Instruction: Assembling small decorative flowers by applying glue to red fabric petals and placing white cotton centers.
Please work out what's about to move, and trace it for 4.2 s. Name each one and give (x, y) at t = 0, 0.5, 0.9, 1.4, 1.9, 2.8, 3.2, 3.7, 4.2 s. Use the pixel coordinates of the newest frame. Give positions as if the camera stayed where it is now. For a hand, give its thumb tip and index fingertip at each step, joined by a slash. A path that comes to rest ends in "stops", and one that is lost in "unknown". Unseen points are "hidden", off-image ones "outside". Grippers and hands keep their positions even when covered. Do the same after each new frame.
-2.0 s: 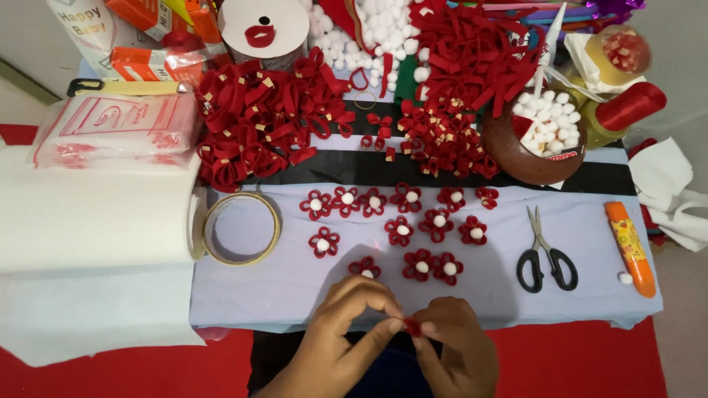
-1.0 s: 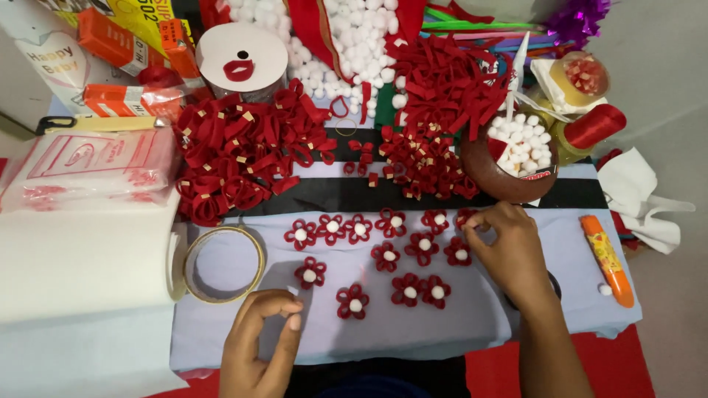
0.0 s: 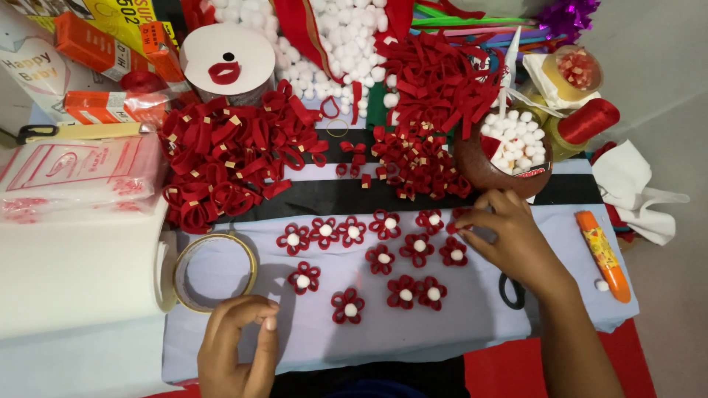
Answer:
left hand: (266, 319)/(276, 312) (269, 319)/(279, 313) (269, 318)/(279, 312) (270, 318)/(279, 312) (270, 318)/(280, 311) (262, 315)/(260, 308) (269, 312)/(267, 298) stops
right hand: (461, 234)/(455, 226) (462, 228)/(457, 219) (456, 229)/(456, 216) (456, 226)/(462, 221) (453, 229)/(459, 199) (520, 189)/(512, 180) (463, 183)/(458, 178) (433, 186)/(429, 178) (467, 178)/(462, 174)

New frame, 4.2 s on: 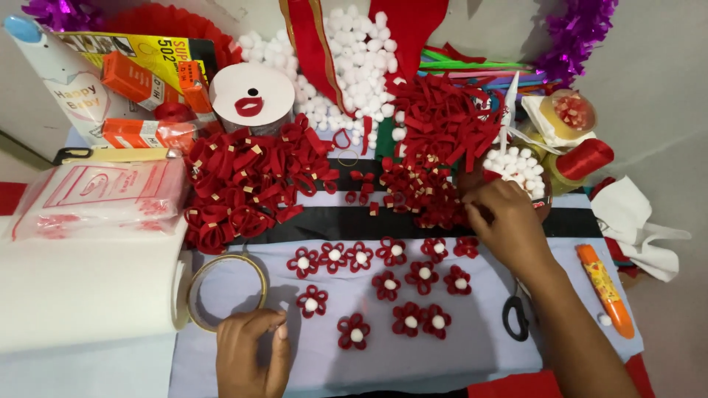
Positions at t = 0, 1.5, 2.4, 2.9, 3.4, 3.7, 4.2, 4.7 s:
red fabric petal loop: hidden (463, 182) (474, 286) (426, 375) outside outside outside outside
left hand: (282, 332)/(281, 317) (286, 325)/(288, 313) (288, 328)/(293, 319) (374, 395)/(380, 387) outside outside outside outside
right hand: (470, 207)/(466, 203) (455, 187)/(458, 181) (479, 288)/(452, 298) (426, 376)/(430, 372) outside outside/(434, 386) outside outside

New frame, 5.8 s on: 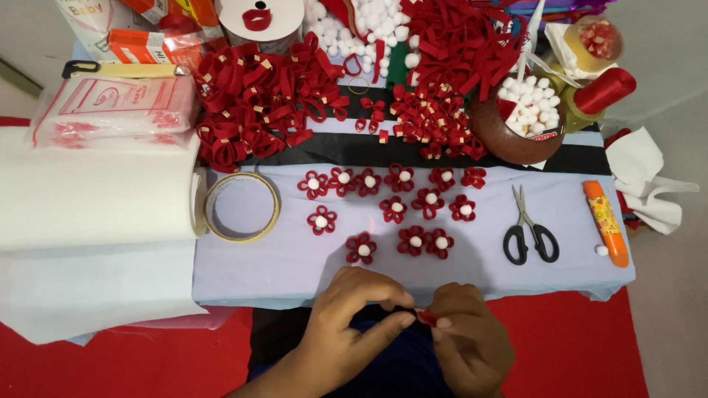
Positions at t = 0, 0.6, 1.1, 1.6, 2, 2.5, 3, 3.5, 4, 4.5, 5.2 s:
red fabric petal loop: (426, 317) (415, 304) (500, 187) (478, 188) (475, 188) (476, 190) hidden hidden hidden hidden hidden
left hand: (413, 315)/(408, 304) (408, 300)/(406, 294) (293, 246)/(294, 240) (285, 237)/(284, 234) (289, 237)/(289, 234) (291, 238)/(292, 235) stops
right hand: (438, 330)/(440, 323) (420, 315)/(425, 309) (505, 197)/(503, 194) (480, 195)/(477, 193) (478, 197)/(480, 182) (479, 198)/(474, 154) (479, 201)/(465, 166) (476, 198)/(465, 164) (475, 193)/(464, 169) (475, 194)/(463, 169) (480, 197)/(478, 170)

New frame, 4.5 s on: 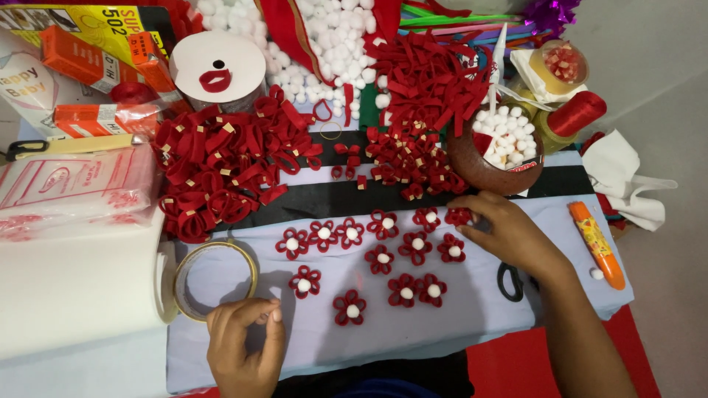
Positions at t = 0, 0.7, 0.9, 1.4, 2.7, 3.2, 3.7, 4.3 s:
white cotton ball: hidden hidden hidden hidden hidden (526, 130) (472, 208) (463, 215)
right hand: (462, 230)/(447, 206) (467, 235)/(462, 204) (461, 230)/(463, 198) (451, 221)/(460, 200) (510, 138)/(504, 122) (516, 131)/(513, 120) (476, 215)/(469, 204) (468, 222)/(465, 205)

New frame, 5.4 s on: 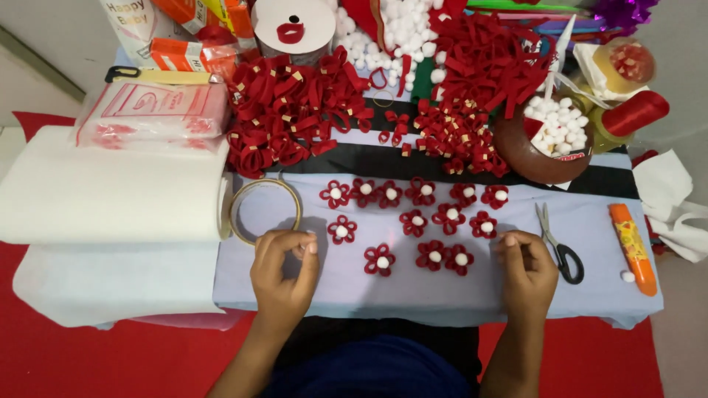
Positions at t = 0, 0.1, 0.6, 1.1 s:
black-handled scissors: (553, 243) (553, 243) (551, 248) (574, 252)
left hand: (311, 243)/(313, 242) (309, 243)/(313, 243) (305, 243)/(308, 241) (301, 246)/(286, 215)
right hand: (511, 237)/(503, 239) (511, 238)/(501, 239) (575, 266)/(581, 259) (543, 264)/(568, 262)

